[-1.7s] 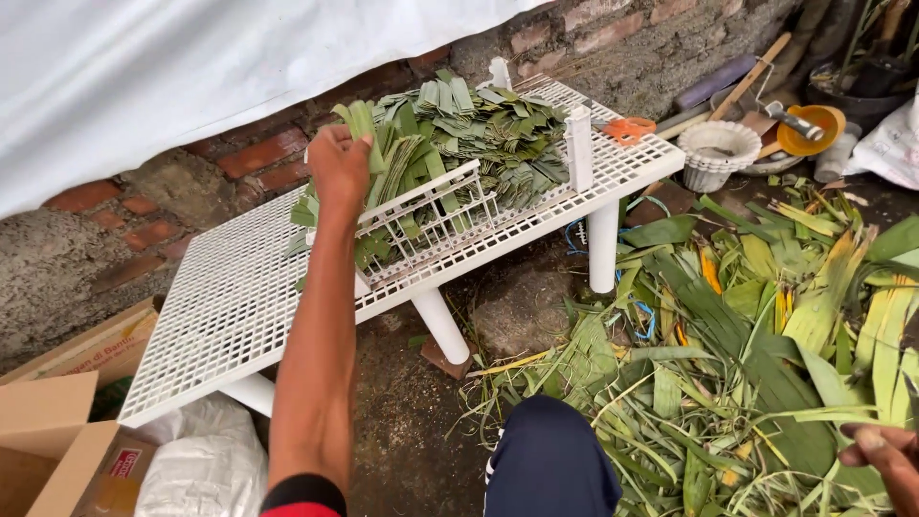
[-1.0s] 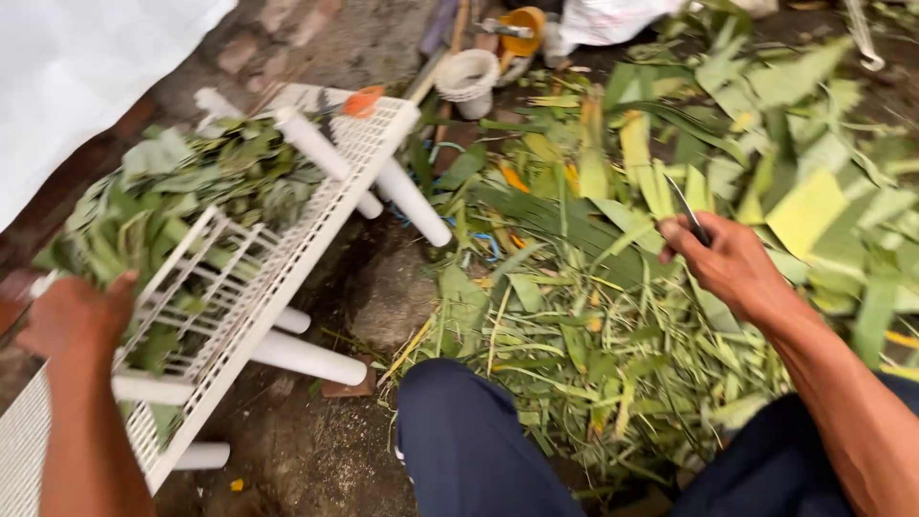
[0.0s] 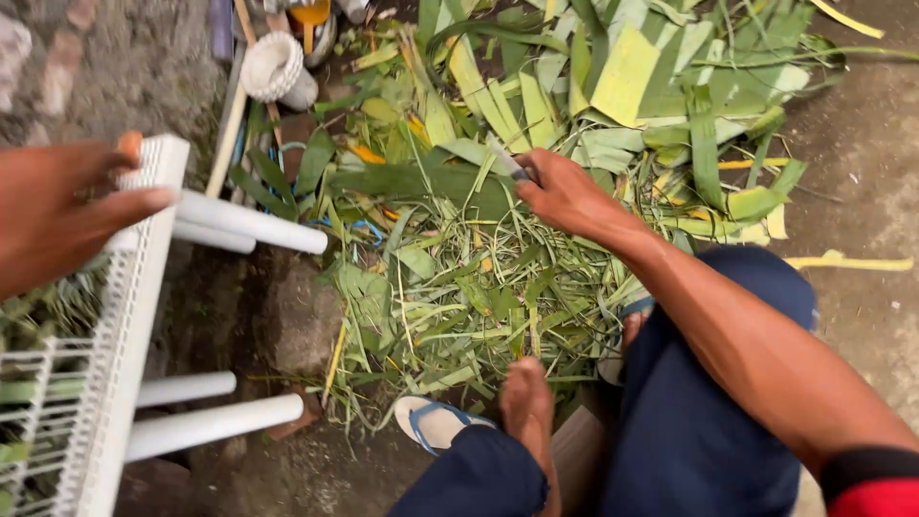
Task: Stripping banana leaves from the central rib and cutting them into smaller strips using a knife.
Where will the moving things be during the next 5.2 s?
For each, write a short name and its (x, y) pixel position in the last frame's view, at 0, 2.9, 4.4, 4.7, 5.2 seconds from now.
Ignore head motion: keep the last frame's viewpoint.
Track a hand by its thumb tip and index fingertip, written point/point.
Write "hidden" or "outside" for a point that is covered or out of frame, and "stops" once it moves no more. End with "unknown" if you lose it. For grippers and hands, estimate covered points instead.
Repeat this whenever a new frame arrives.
black-handled knife: (510, 161) (501, 282) stops
long split banana leaf: (623, 79) (645, 87) (580, 56) (596, 45) (464, 119)
left hand: (158, 197)/(128, 165) (731, 384)/(730, 387) (424, 199)/(399, 165) (466, 146)/(460, 117) (360, 157)/(373, 132)
right hand: (520, 192)/(518, 168) (684, 118)/(683, 116) (532, 379)/(523, 375) (522, 363)/(519, 361) (519, 358)/(509, 365)

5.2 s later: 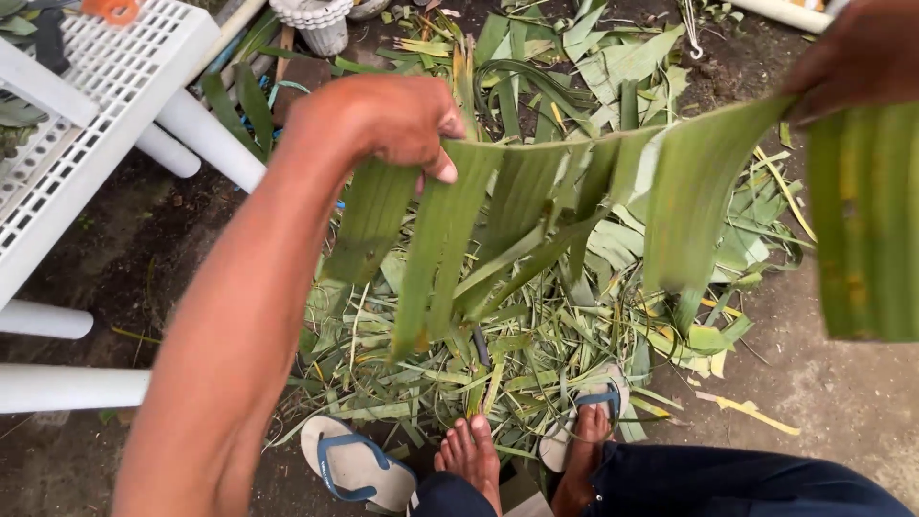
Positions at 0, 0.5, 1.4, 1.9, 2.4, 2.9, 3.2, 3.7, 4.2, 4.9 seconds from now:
long split banana leaf: (603, 194) (530, 65) (456, 242) (447, 231) (469, 233) (476, 235) (476, 267) (451, 281) (458, 269) (459, 271)
left hand: (441, 178)/(457, 148) (372, 13)/(386, 29) (332, 363)/(324, 352) (362, 340)/(360, 334) (420, 270)/(413, 268) (473, 371)/(488, 382) (479, 330)/(490, 345) (489, 337)/(485, 336) (488, 345)/(485, 347) (472, 333)/(470, 338)
right hand: (492, 440)/(479, 445) (763, 9)/(750, 60) (535, 317)/(535, 321) (513, 293)/(517, 298) (527, 277)/(531, 280) (521, 304)/(518, 303) (532, 335)/(540, 321) (519, 344)/(521, 324) (522, 352)/(517, 336) (528, 329)/(522, 330)

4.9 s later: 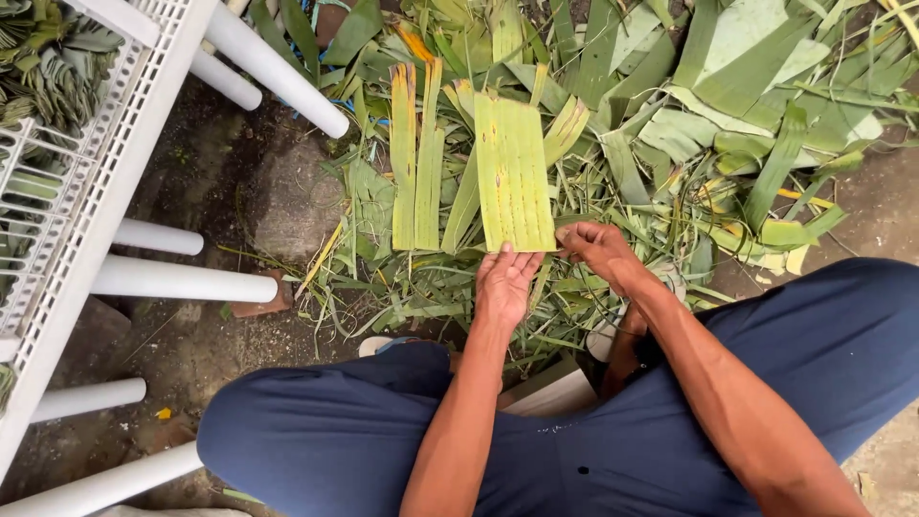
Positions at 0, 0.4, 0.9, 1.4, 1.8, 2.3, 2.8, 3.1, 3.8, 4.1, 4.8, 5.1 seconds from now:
long split banana leaf: (491, 180) (504, 183) (438, 159) (475, 170) (485, 167) (485, 170) (482, 172) (482, 171) (493, 172) (479, 173) (480, 172) (487, 171)
bunch of yellow-green leaf strips: hidden hidden hidden hidden hidden hidden hidden hidden hidden hidden (619, 191) (582, 189)
left hand: (505, 242)/(505, 247) (523, 249)/(524, 246) (453, 218)/(454, 216) (493, 231)/(491, 234) (509, 238)/(508, 239) (512, 237)/(510, 233) (509, 237)/(506, 239) (508, 238)/(506, 240) (502, 246)/(502, 244) (499, 243)/(495, 243) (505, 246)/(503, 245) (515, 241)/(511, 246)
right hand: (562, 236)/(557, 238) (567, 236)/(571, 240) (557, 255)/(555, 263) (564, 205)/(559, 212) (550, 229)/(554, 235) (552, 231)/(557, 238) (549, 232)/(554, 237) (548, 233)/(558, 242) (759, 110)/(760, 121) (585, 185)/(570, 211) (599, 203)/(597, 192) (553, 216)/(555, 217)

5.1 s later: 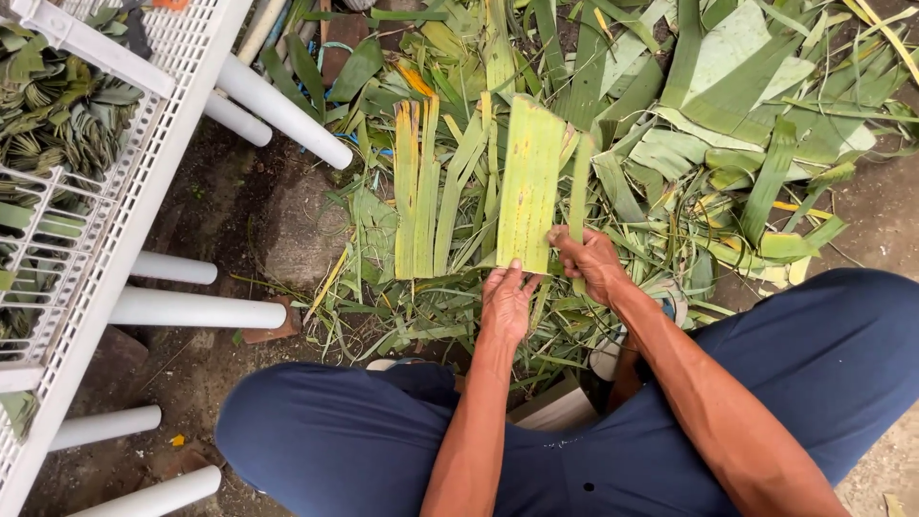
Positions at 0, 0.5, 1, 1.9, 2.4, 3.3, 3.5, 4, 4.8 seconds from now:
long split banana leaf: (488, 194) (487, 197) (480, 200) (475, 201) (468, 200) (470, 199) (467, 198) stops
bunch of yellow-green leaf strips: (579, 208) (581, 205) (582, 205) (721, 178) (596, 220) (609, 194) (600, 197) (652, 173) (581, 201)
left hand: (517, 259)/(514, 265) (504, 255)/(520, 252) (518, 261)/(521, 265) (515, 262)/(517, 252) (503, 262)/(506, 254) (498, 257)/(517, 250) (500, 257)/(518, 259) (486, 246)/(496, 234) (515, 253)/(525, 245)
right hand: (552, 235)/(554, 236) (553, 251)/(562, 255) (558, 254)/(565, 257) (673, 158)/(678, 168) (551, 241)/(562, 254) (557, 219)/(568, 219) (545, 223)/(556, 229) (613, 186)/(608, 183) (539, 240)/(550, 253)

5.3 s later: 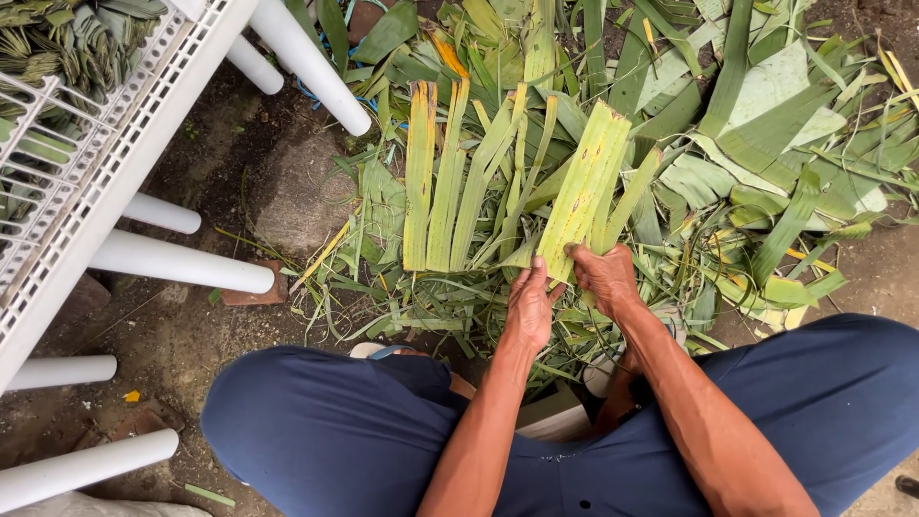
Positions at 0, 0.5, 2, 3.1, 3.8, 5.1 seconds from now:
bunch of yellow-green leaf strips: (622, 213) (620, 214) (616, 208) (620, 201) (614, 194) (789, 222)
right hand: (573, 251)/(580, 256) (569, 252)/(576, 256) (573, 235)/(579, 251) (580, 234)/(579, 244) (574, 247)/(578, 249) (765, 194)/(739, 208)

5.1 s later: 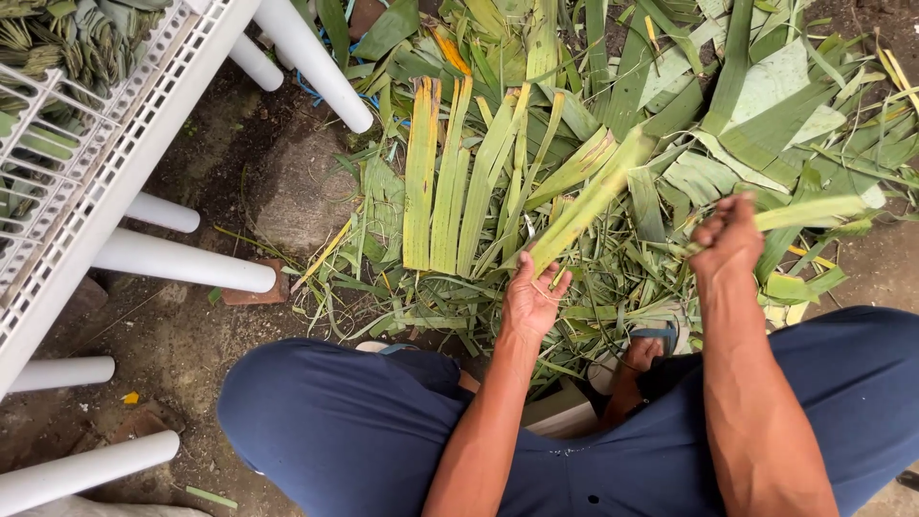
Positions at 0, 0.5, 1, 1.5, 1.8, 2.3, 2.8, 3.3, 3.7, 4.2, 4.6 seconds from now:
long split banana leaf: (481, 190) (483, 189) (480, 192) (485, 191) (481, 193) (475, 197) (473, 141) (453, 160) (445, 161) (435, 140) (453, 130)
bunch of yellow-green leaf strips: (783, 217) (629, 204) (642, 207) (646, 212) (657, 198) (715, 203) (773, 143) outside outside (896, 225) (737, 212)
left hand: (523, 253)/(534, 241) (538, 251)/(544, 256) (551, 248)/(557, 253) (546, 252)/(554, 257) (546, 255)/(557, 256) (529, 243)/(531, 249) (468, 150)/(461, 162) (496, 136)/(487, 149) (479, 142)/(478, 151) (422, 146)/(437, 158) (402, 142)/(428, 151)
right hand: (758, 190)/(733, 204) (582, 235)/(595, 241) (595, 234)/(605, 243) (596, 233)/(610, 241) (617, 220)/(621, 230) (704, 193)/(694, 195) (750, 151)/(749, 167) outside outside (856, 250)/(841, 281) (708, 231)/(697, 254)

